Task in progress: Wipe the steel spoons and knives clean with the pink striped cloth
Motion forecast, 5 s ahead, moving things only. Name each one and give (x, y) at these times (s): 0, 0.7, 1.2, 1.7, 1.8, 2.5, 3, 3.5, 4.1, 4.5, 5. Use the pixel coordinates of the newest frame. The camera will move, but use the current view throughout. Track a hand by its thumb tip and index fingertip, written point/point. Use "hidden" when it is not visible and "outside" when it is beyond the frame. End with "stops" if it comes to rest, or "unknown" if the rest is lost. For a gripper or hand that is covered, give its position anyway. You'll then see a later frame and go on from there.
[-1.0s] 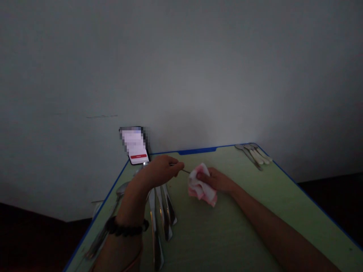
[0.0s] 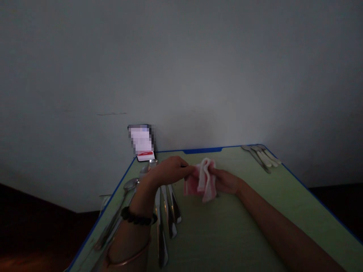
pink and white striped cloth: (202, 180) (226, 174) (241, 197) (239, 183) (243, 180) (227, 161) (223, 145) (219, 146) (211, 185) (217, 181) (225, 149)
steel spoon: (190, 173) (192, 161) (216, 175) (200, 163) (197, 160) (142, 146) (192, 148) (192, 150) (195, 173) (199, 171) (214, 154)
left hand: (195, 169)/(184, 182) (175, 151)/(170, 169) (226, 172)/(212, 188) unknown
right hand: (207, 168)/(201, 176) (220, 167)/(217, 174) (223, 177)/(225, 190) (231, 174)/(226, 181) (234, 171)/(228, 177) (227, 152)/(222, 160) (237, 138)/(228, 134) (227, 138)/(221, 137) (207, 177)/(201, 178) (210, 171)/(210, 175) (226, 140)/(221, 149)

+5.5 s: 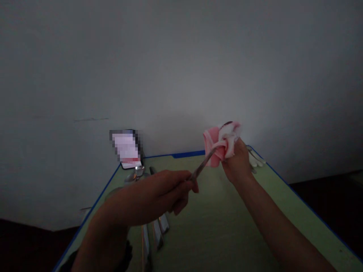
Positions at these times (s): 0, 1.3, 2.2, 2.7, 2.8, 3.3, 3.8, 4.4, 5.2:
pink and white striped cloth: (221, 142) hidden (216, 144) (206, 154) (209, 150) (202, 177) (211, 180) stops
steel spoon: (204, 162) (218, 164) (208, 161) (188, 161) (194, 160) (170, 146) (207, 148) (246, 153) (245, 155)
left hand: (193, 183)/(196, 194) (216, 188)/(209, 200) (209, 168)/(203, 186) (185, 161)/(178, 183) (193, 160)/(187, 182) (170, 154)/(165, 168) (203, 165)/(202, 179) (208, 183)/(210, 186) (210, 189)/(209, 195)

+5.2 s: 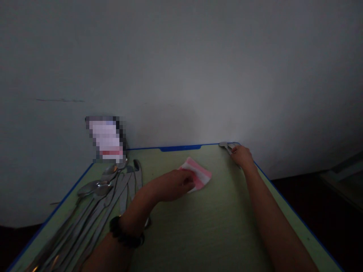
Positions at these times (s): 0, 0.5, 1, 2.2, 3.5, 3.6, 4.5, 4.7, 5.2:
pink and white striped cloth: (197, 175) (197, 175) (197, 175) (186, 184) (175, 172) stops
steel spoon: (70, 217) (70, 217) (70, 217) (70, 217) (70, 217) (70, 217) (68, 225) (64, 228) (69, 216)
left hand: (195, 184)/(194, 190) (195, 186)/(192, 192) (195, 186)/(193, 192) (146, 170)/(143, 170) (110, 186)/(109, 178) (114, 188)/(116, 178) (102, 199)/(103, 187) (104, 198)/(97, 196) (103, 193)/(101, 183)
right hand: (235, 155)/(232, 152) (233, 154)/(233, 153) (233, 156)/(232, 154) (193, 181)/(192, 177) (180, 170)/(186, 169) stops

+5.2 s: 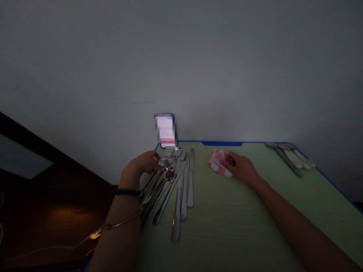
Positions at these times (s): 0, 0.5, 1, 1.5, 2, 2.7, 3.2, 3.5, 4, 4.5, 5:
pink and white striped cloth: (221, 163) (220, 163) (221, 162) (224, 156) (228, 154) (229, 161) (219, 161) (231, 152) (238, 145) (228, 151) (229, 152)
steel spoon: (152, 178) (154, 167) (183, 160) (195, 164) (198, 160) (201, 160) (205, 162) (229, 165) (228, 156) (225, 159) (225, 161)
left hand: (164, 170)/(161, 162) (169, 159)/(168, 158) (194, 150)/(191, 159) (205, 164)/(205, 169) (204, 161)/(203, 167) (210, 159)/(204, 167) (202, 164)/(200, 171) (226, 173)/(226, 174) (221, 160)/(223, 168) (224, 162)/(225, 169) (223, 164)/(224, 172)
right hand: (222, 162)/(228, 163) (222, 162)/(228, 164) (224, 160)/(228, 163) (228, 160)/(230, 153) (235, 151)/(230, 151) (234, 152)/(218, 152) (222, 158)/(218, 155) (236, 147)/(230, 149) (248, 145)/(244, 139) (234, 147)/(229, 147) (232, 149)/(231, 145)

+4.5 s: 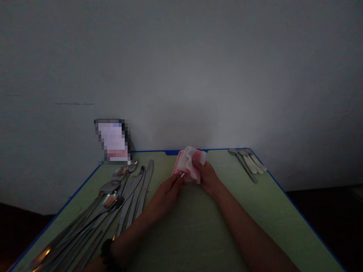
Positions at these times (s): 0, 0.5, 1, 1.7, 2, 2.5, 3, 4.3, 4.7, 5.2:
pink and white striped cloth: (189, 164) (191, 164) (195, 163) (193, 164) (193, 164) (193, 164) (192, 164) (193, 164) (193, 163) (200, 160)
steel spoon: (182, 177) (183, 178) (187, 179) (184, 179) (184, 180) (183, 181) (183, 180) (184, 180) (184, 180) (190, 178)
left hand: (183, 178)/(185, 185) (183, 180)/(185, 189) (184, 183)/(186, 191) (185, 180)/(187, 188) (186, 181)/(188, 189) (187, 182)/(189, 188) (187, 183)/(190, 187) (187, 182)/(191, 187) (187, 182)/(190, 188) (188, 186)/(186, 202)
right hand: (195, 160)/(191, 159) (195, 161)/(195, 156) (200, 156)/(196, 159) (196, 158)/(193, 157) (196, 158)/(192, 156) (196, 158)/(192, 158) (196, 158)/(192, 157) (197, 157)/(193, 157) (198, 157)/(193, 157) (204, 153)/(200, 163)

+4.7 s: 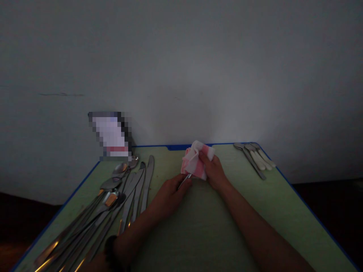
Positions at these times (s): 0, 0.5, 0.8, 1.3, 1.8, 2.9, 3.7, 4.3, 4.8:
pink and white striped cloth: (196, 159) (204, 157) (196, 160) (201, 160) (201, 161) (199, 207) (167, 187) (193, 210) (180, 194)
steel spoon: (187, 178) (194, 176) (193, 173) (194, 178) (201, 161) (156, 165) (128, 164) (130, 178) (129, 172)
left hand: (191, 180)/(194, 186) (192, 185)/(190, 201) (192, 183)/(190, 199) (193, 185)/(194, 195) (185, 175)/(187, 173) (86, 116)/(87, 129) (75, 111)/(73, 146) (16, 110)/(17, 162) (30, 109)/(40, 164)
right hand: (202, 153)/(196, 153) (209, 149)/(204, 159) (201, 155)/(196, 166) (208, 152)/(203, 162) (200, 153)/(199, 163) (187, 191)/(190, 204) (160, 174)/(164, 178) (183, 194)/(186, 200) (171, 177)/(167, 183)

